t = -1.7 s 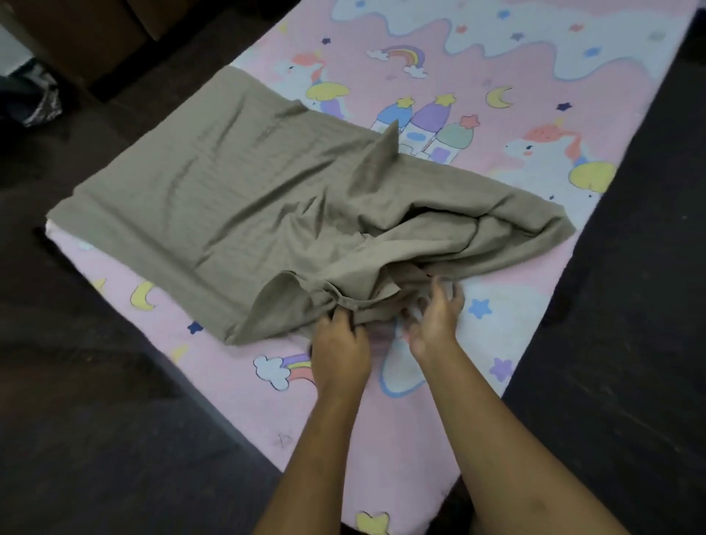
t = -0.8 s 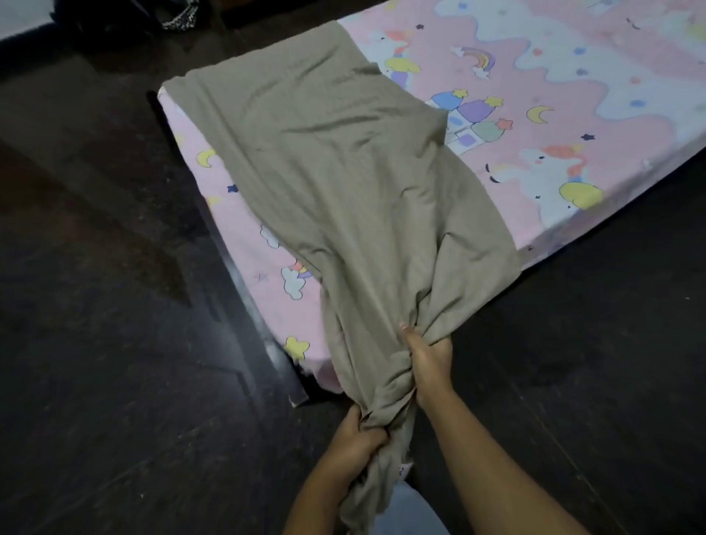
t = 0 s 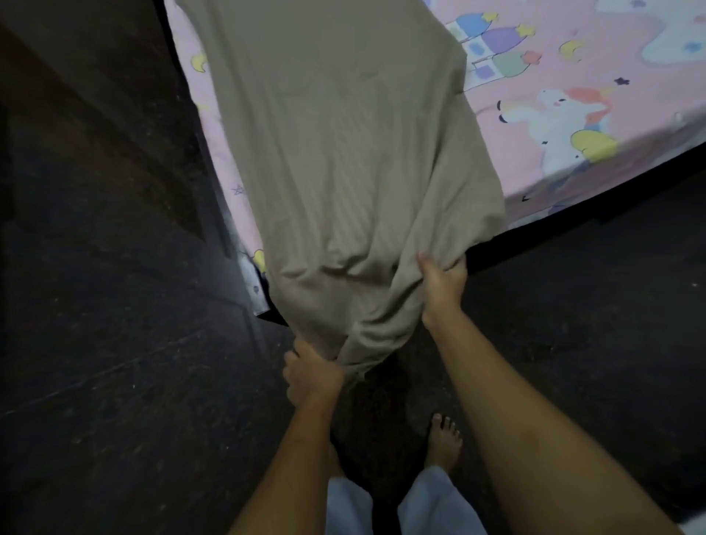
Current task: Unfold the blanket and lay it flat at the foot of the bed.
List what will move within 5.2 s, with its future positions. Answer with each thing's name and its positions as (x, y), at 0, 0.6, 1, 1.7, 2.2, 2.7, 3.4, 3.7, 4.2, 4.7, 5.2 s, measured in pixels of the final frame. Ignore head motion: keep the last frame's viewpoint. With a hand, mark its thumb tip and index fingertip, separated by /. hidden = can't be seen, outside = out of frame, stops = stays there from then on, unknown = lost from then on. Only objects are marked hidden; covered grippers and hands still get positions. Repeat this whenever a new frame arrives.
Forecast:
khaki striped blanket: (347, 143) (324, 134) (316, 138) (347, 139) (339, 140) (366, 127) (365, 119) (366, 124) (376, 131) (363, 116) (361, 116)
left hand: (337, 351)/(306, 340) (447, 266)/(432, 237) (436, 235)/(419, 208) (482, 232)/(475, 216) (486, 228)/(478, 216) (301, 201)/(274, 188) (269, 195)/(268, 199) (258, 167)/(252, 166) (235, 130)/(222, 127) (207, 113)/(199, 104) (203, 62)/(205, 67)
right hand: (420, 254)/(441, 239) (467, 249)/(479, 232) (437, 222)/(448, 227) (598, 222)/(590, 229) (539, 170)/(553, 176) (423, 205)/(423, 187) (270, 207)/(275, 184) (267, 281)/(268, 254) (245, 206)/(250, 206) (210, 126)/(222, 123) (191, 78)/(206, 71)

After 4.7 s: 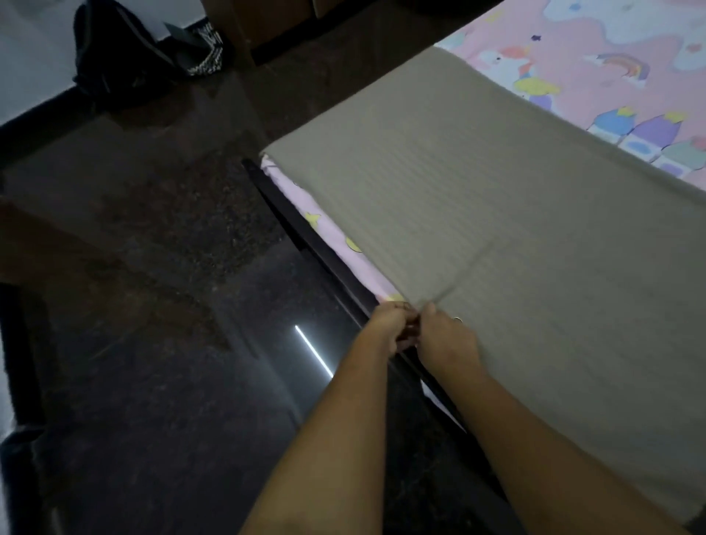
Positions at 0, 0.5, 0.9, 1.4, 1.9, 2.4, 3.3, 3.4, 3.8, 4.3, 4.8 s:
khaki striped blanket: (513, 237) (512, 240) (482, 237) (475, 240) (474, 245) (498, 248) stops
left hand: (417, 313)/(419, 310) (372, 246)/(376, 251) (318, 190)/(320, 195) (283, 149)/(279, 155) (272, 154)/(270, 159) (254, 139)/(239, 128) (485, 305)/(509, 284) (512, 329)/(537, 309) (599, 367)/(635, 366) (629, 298)/(669, 284) (691, 269)/(699, 241)
right hand: (421, 326)/(426, 315) (372, 270)/(383, 256) (318, 224)/(336, 224) (309, 203)/(315, 186) (286, 189)/(291, 179) (317, 173)/(333, 162) (534, 333)/(562, 335) (612, 421)/(652, 432) (640, 372)/(656, 373) (626, 310)/(637, 303) outside

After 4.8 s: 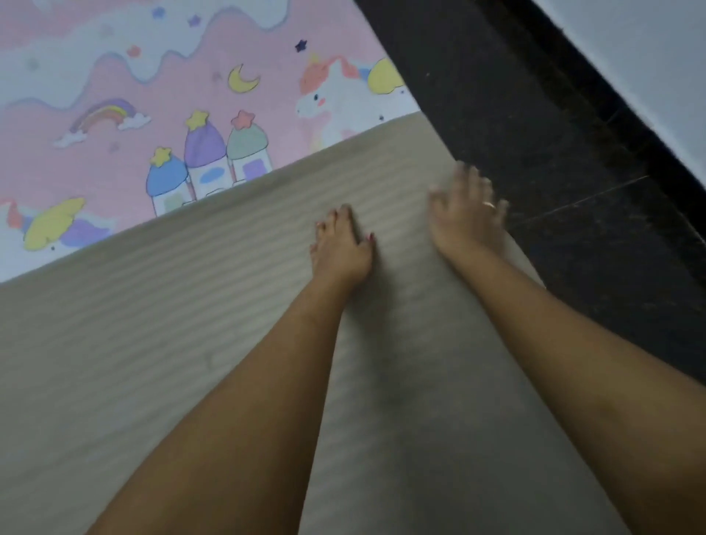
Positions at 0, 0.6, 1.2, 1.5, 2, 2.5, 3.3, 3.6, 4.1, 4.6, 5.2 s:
left hand: (368, 231)/(342, 201) (470, 207)/(457, 176) (590, 342)/(558, 337) (535, 310)/(520, 271) (230, 343)/(227, 314) (118, 392)/(99, 361) (164, 287)/(142, 252) (218, 275)/(188, 245) (261, 332)/(261, 305) (331, 382)/(317, 340) outside/(195, 518)
right hand: (439, 189)/(468, 165) (474, 237)/(499, 221) (605, 401)/(588, 400) (619, 411)/(619, 393) (298, 457)/(299, 398) (250, 290)/(272, 249) (181, 266)/(181, 235) (327, 185)/(336, 155) (284, 350)/(282, 319) (374, 332)/(388, 289) outside/(245, 517)

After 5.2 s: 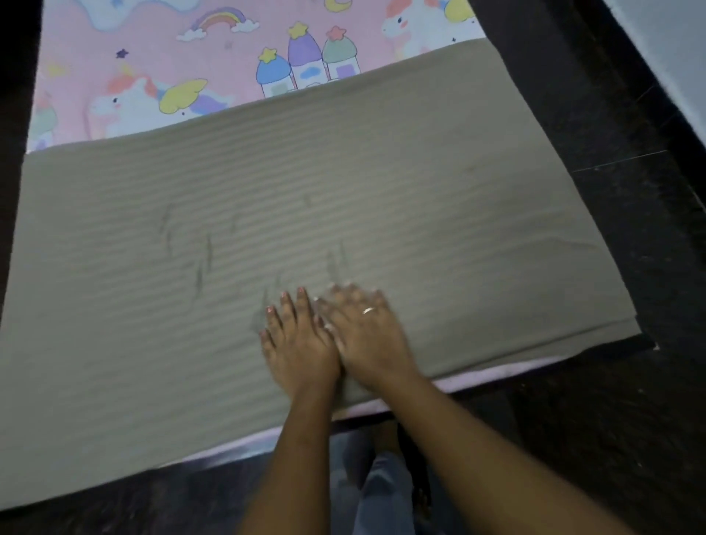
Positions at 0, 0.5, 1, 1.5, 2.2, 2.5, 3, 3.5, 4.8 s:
khaki striped blanket: (309, 243) (296, 233) (298, 263) stops
left hand: (314, 320)/(297, 295) (304, 349)/(285, 323) (276, 372)/(282, 348) (75, 407)/(61, 380) (56, 329)/(42, 301) (64, 279)/(59, 257) (81, 252)/(72, 229) (17, 233)/(6, 215) outside
right hand: (331, 328)/(331, 301) (627, 290)/(650, 298) (288, 394)/(296, 357) (229, 343)/(259, 307) (154, 297)/(190, 268) (121, 294)/(139, 267) (119, 261)/(138, 225) (165, 196)/(198, 175) (31, 196)/(59, 178)

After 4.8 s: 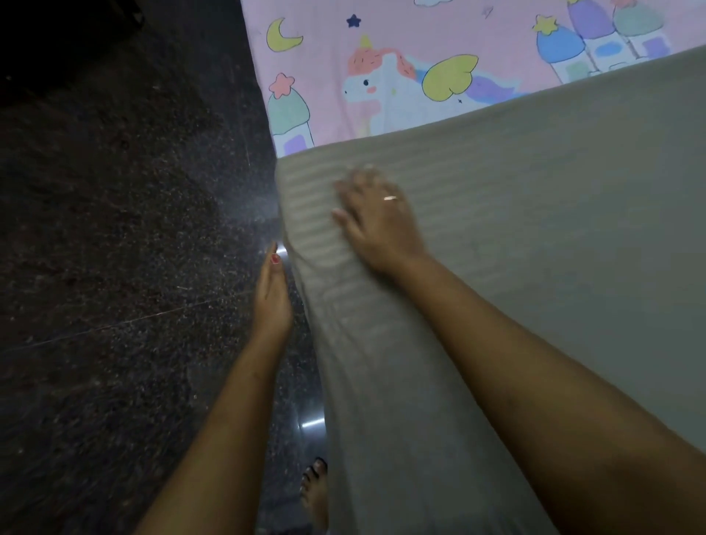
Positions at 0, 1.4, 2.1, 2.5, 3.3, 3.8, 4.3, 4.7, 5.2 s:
left hand: (276, 256)/(273, 239) (395, 428)/(377, 371) (541, 361)/(505, 320) outside/(697, 264) outside outside outside (542, 212)/(531, 175) (304, 252)/(287, 237)
right hand: (333, 213)/(339, 187) (372, 518)/(400, 455) outside outside outside outside outside (619, 183)/(641, 151) (358, 242)/(368, 212)

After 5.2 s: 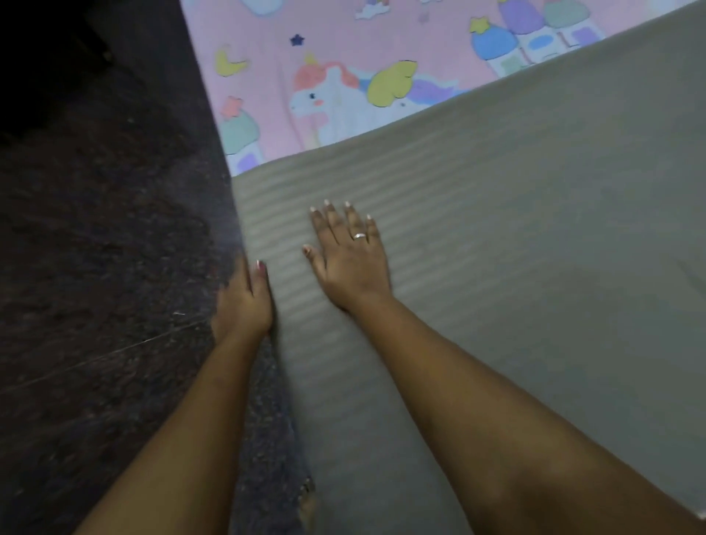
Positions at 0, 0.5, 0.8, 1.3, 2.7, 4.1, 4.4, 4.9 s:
left hand: (258, 264)/(244, 252) (191, 309)/(190, 301) (209, 250)/(216, 251) (237, 161)/(240, 172) outside outside outside outside
right hand: (308, 249)/(318, 219) (310, 247)/(331, 214) (209, 291)/(216, 248) (233, 141)/(251, 116) outside outside outside outside

